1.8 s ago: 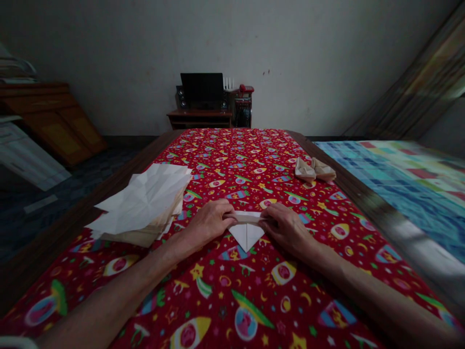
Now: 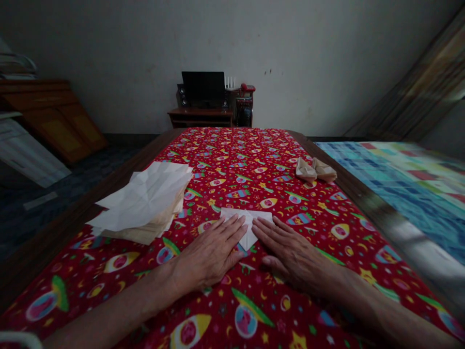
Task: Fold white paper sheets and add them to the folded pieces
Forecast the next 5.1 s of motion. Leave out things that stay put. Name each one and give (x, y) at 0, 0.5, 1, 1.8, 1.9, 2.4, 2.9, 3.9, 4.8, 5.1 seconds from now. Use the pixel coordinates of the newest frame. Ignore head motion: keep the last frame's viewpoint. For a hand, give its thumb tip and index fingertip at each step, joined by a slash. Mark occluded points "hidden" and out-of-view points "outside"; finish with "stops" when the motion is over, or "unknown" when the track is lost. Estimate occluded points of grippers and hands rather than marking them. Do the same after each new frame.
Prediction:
folded white paper: (248, 226) (247, 227) (247, 226) (248, 223) (250, 218) (250, 224) (248, 220) (247, 220) (247, 216) (248, 216)
left hand: (242, 255)/(250, 231) (223, 248)/(232, 226) (233, 219)/(231, 208) (233, 215)/(237, 211) (234, 209)/(239, 209) (236, 233)/(238, 234) (234, 231)/(234, 236) (232, 223)/(238, 214) (256, 257)/(261, 232) (252, 257)/(258, 231)
right hand: (265, 262)/(252, 230) (276, 250)/(265, 229) unknown

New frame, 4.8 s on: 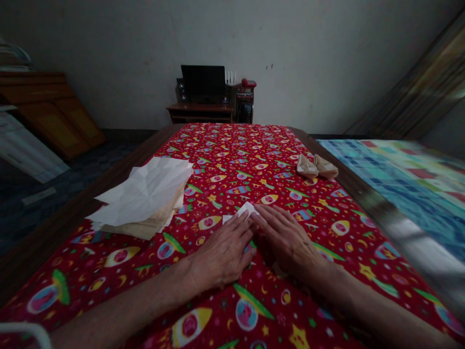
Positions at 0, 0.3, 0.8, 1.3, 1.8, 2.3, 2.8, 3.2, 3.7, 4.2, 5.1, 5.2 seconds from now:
folded white paper: (248, 211) (249, 211) (249, 217) (246, 216) (243, 215) (243, 209) (238, 206) (243, 204) (250, 216) (251, 221) stops
left hand: (256, 252)/(262, 227) (253, 252)/(258, 227) (228, 250)/(235, 225) (229, 217)/(236, 213) (227, 214)/(237, 210) (229, 209)/(225, 191) unknown
right hand: (267, 233)/(251, 216) (262, 259)/(254, 226) (276, 253)/(266, 228) (257, 232)/(258, 232) (261, 229)/(249, 224) (259, 219)/(256, 221) (252, 223)/(249, 224) (256, 216)/(257, 221) (264, 215)/(260, 212) (266, 220)/(263, 222) (260, 226)/(258, 225) (261, 227)/(257, 225)

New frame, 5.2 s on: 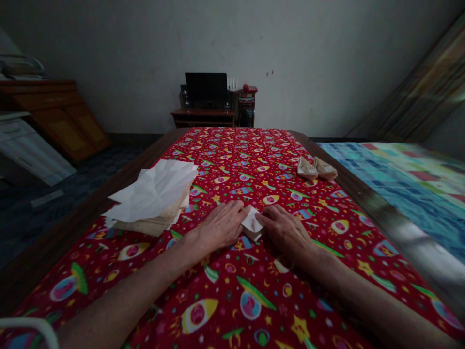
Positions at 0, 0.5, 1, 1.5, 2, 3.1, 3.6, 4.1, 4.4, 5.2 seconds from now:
left hand: (242, 223)/(250, 212) (248, 232)/(254, 229) (245, 230)/(252, 229) (246, 233)/(254, 232) (235, 214)/(246, 217) (254, 207)/(255, 210) (252, 203)/(252, 209) (244, 229)/(252, 223) (243, 223)/(245, 224) (240, 217)/(234, 222)
right hand: (263, 226)/(259, 224) (264, 225)/(258, 223) (262, 229)/(258, 226) (261, 230)/(258, 231) (261, 232)/(258, 233) (260, 233)/(256, 234) (260, 232)/(256, 235) (260, 229)/(255, 230) (261, 226)/(258, 231) (260, 217)/(268, 224)

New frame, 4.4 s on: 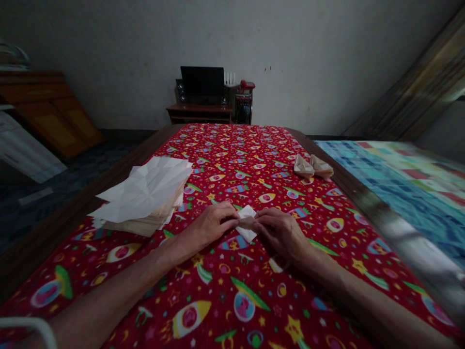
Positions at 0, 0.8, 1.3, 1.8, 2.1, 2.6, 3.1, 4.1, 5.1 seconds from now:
folded white paper: (247, 223) (247, 224) (248, 224) (251, 224) (249, 225) (246, 224) (248, 221) (253, 224) (253, 231)
left hand: (239, 221)/(241, 223) (236, 216)/(230, 221) (235, 216)/(244, 203) (229, 227)/(252, 222) (229, 228)/(251, 221) (218, 226)/(237, 220) (244, 220)/(238, 222) (243, 227)/(249, 225) (245, 246)/(255, 249)
right hand: (256, 225)/(254, 230) (256, 216)/(264, 222) (256, 217)/(263, 223) (263, 218)/(269, 222) (260, 227)/(249, 218) (262, 237)/(248, 225) (256, 231)/(250, 229) (265, 224)/(254, 221) (271, 245)/(260, 245)

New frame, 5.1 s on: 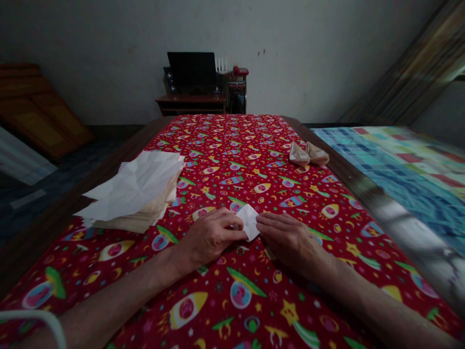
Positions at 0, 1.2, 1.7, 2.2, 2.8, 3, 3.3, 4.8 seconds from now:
folded white paper: (248, 222) (246, 216) (247, 216) (250, 214) (246, 215) (247, 216) (247, 216) (236, 202)
left hand: (240, 237)/(250, 239) (238, 219)/(235, 223) (237, 214)/(234, 219) (237, 229)/(257, 220) (214, 241)/(243, 220) (207, 238)/(235, 220) (221, 226)/(236, 221) (240, 204)/(240, 187)
right hand: (266, 235)/(255, 235) (261, 220)/(258, 220) (258, 217)/(265, 223) (257, 216)/(265, 220) (270, 242)/(253, 221) (273, 242)/(259, 222) (270, 234)/(260, 225) (249, 211)/(245, 206)

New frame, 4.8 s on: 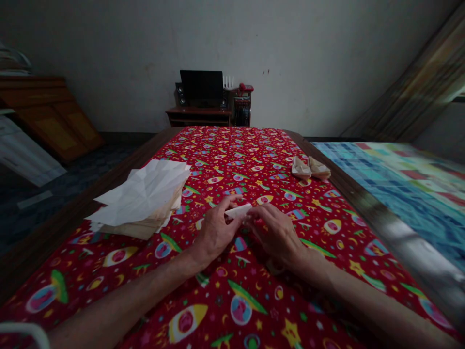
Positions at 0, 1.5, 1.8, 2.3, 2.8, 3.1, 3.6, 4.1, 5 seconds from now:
folded white paper: (239, 212) (244, 210) (243, 207) (244, 215) (244, 220) (243, 219) (243, 221) (243, 221) (239, 204)
left hand: (243, 215)/(244, 198) (243, 210)/(249, 202) (247, 210)/(246, 209) (236, 214)/(245, 199) (238, 218)/(247, 211) (236, 224)/(238, 225) (235, 218)/(232, 221) (234, 218)/(230, 218) (234, 207)/(234, 211)
right hand: (251, 223)/(248, 217) (251, 219)/(240, 217) (248, 215)/(244, 215) (251, 211)/(246, 211) (252, 218)/(249, 218) (254, 223)/(250, 223) (252, 218)/(256, 222) (252, 218)/(256, 223) (252, 216)/(250, 215)

